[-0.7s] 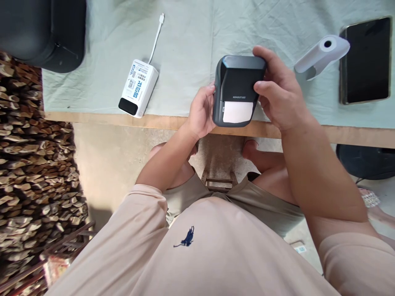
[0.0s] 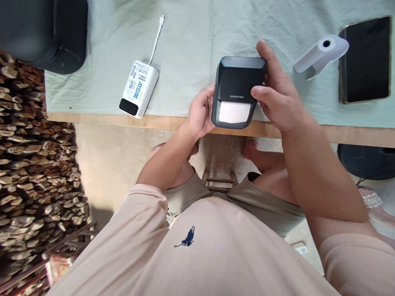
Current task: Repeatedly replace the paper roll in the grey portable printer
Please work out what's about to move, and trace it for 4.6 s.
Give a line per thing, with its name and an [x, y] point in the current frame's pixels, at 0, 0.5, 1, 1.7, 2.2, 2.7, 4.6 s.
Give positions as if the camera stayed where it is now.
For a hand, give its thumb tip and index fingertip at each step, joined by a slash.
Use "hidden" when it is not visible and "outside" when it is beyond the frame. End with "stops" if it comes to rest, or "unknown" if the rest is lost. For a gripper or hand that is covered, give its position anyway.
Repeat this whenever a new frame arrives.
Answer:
white paper roll with wide black core: [235, 111] [234, 100] [238, 84] [243, 92] [261, 69] [308, 50] [273, 86]
white paper roll with narrow core: [320, 55] [320, 55] [320, 55] [320, 55] hidden hidden [304, 39]
left hand: [217, 83]/[232, 70] [201, 79]/[218, 75] [213, 81]/[231, 75] [227, 87]/[231, 87] [219, 81]/[229, 86] [218, 81]/[234, 79] [215, 81]/[229, 87]
right hand: [246, 94]/[250, 47] [250, 92]/[258, 37] [277, 25]/[259, 45] [248, 100]/[239, 88] [261, 83]/[257, 71] [287, 59]/[301, 52] [277, 72]/[269, 19]

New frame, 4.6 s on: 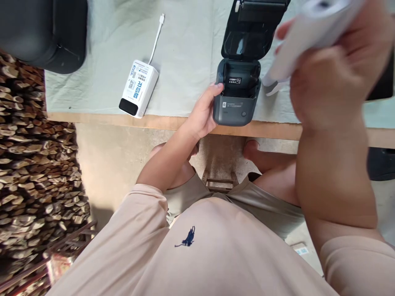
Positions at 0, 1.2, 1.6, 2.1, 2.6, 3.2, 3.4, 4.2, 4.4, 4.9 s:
white paper roll with narrow core: [309, 37] [231, 84] [231, 84] [237, 89] [239, 92] [236, 106] [238, 110] [233, 113] stops
left hand: [216, 81]/[230, 86] [219, 71]/[231, 87] [229, 81]/[226, 89] [231, 97]/[230, 82] [234, 109]/[230, 76] [236, 105]/[225, 76] [239, 113]/[228, 77] [217, 89]/[228, 77] [209, 85]/[229, 74] [208, 85]/[222, 65]
right hand: [280, 71]/[273, 17] [238, 80]/[233, 93] [230, 97]/[225, 98] [260, 76]/[260, 55] [268, 38]/outside [242, 96]/[238, 92] [243, 85]/[254, 53] [239, 99]/[244, 60] [241, 97]/[246, 55] [253, 92]/[246, 51]

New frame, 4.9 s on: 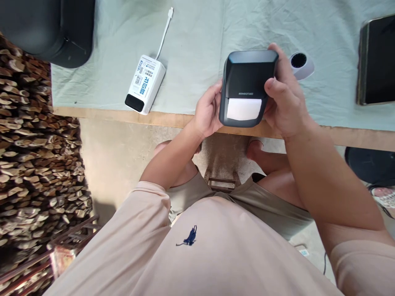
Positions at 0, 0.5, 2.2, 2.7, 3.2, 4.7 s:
white paper roll with wide black core: [300, 67] [300, 67] [300, 67] [300, 67] [300, 67] [319, 37]
white paper roll with narrow core: [244, 109] [242, 104] hidden [361, 30] [345, 47] [345, 47]
left hand: [217, 82]/[233, 61] [208, 78]/[228, 68] [232, 77]/[246, 77] [231, 79]/[245, 80] [231, 78]/[246, 82] [236, 77]/[244, 83]
right hand: [267, 89]/[259, 46] [249, 98]/[262, 31] unknown

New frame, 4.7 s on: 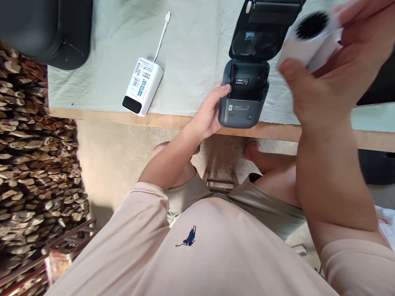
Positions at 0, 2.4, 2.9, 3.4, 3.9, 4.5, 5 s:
white paper roll with wide black core: [307, 44] [245, 92] [245, 112] [240, 114] [243, 112] [242, 109] [246, 86]
left hand: [231, 80]/[239, 85] [236, 107]/[232, 88] [242, 109]/[237, 80] [235, 81]/[239, 82] [221, 81]/[241, 74] [221, 83]/[238, 72] [225, 69]/[244, 85]
right hand: [273, 68]/[300, 27] [267, 58]/[253, 59] [255, 89]/[258, 55] [247, 99]/[253, 57] [252, 87]/[251, 57] [254, 89]/[255, 52] [270, 53]/[281, 45]

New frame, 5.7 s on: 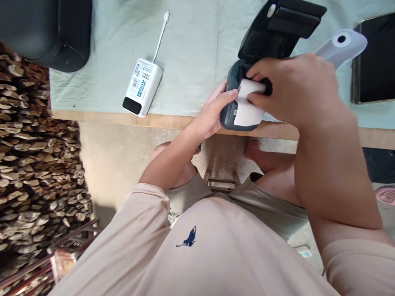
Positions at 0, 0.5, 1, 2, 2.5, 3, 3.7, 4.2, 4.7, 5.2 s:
white paper roll with wide black core: [251, 92] [349, 37] [301, 58] [287, 76] stops
white paper roll with narrow core: [339, 49] [339, 49] [339, 49] [339, 49] [338, 46] hidden [257, 78] [247, 87] [238, 86] [245, 92]
left hand: [242, 84]/[239, 85] [221, 79]/[240, 86] [222, 79]/[242, 86] [220, 80]/[241, 86] [225, 78]/[244, 85] [221, 79]/[242, 86] [237, 81]/[241, 84] [236, 80]/[239, 86] [233, 84]/[233, 86] [236, 99]/[237, 80]
right hand: [249, 94]/[247, 81] [360, 26]/[328, 12] [270, 79]/[296, 55] [338, 43]/[363, 16] [311, 63]/[341, 32] [368, 6]/outside [261, 95]/[253, 74] [251, 88]/[240, 86] [235, 98]/[237, 107] [269, 47]/outside

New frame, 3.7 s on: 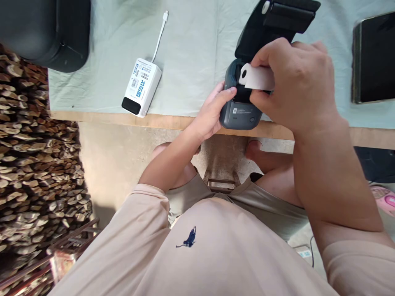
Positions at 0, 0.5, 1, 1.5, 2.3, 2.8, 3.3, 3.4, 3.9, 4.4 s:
white paper roll with narrow core: [257, 77] [247, 87] [238, 86] [245, 91] [239, 102] [243, 114] [242, 114] [241, 114] [241, 114] [243, 111]
left hand: [237, 81]/[240, 84] [236, 80]/[239, 86] [233, 84]/[232, 86] [236, 99]/[236, 80] [238, 97]/[234, 82] [239, 108]/[234, 77] [235, 81]/[240, 77] [235, 80]/[239, 79] [232, 78]/[240, 81] [216, 82]/[233, 81]
right hand: [261, 94]/[253, 73] [251, 88]/[240, 86] [235, 98]/[237, 107] [269, 46]/outside [249, 90]/[239, 81] [240, 98]/[264, 45] [237, 103]/[253, 55] [235, 103]/[251, 55] [240, 98]/[251, 56] [253, 96]/[258, 59]

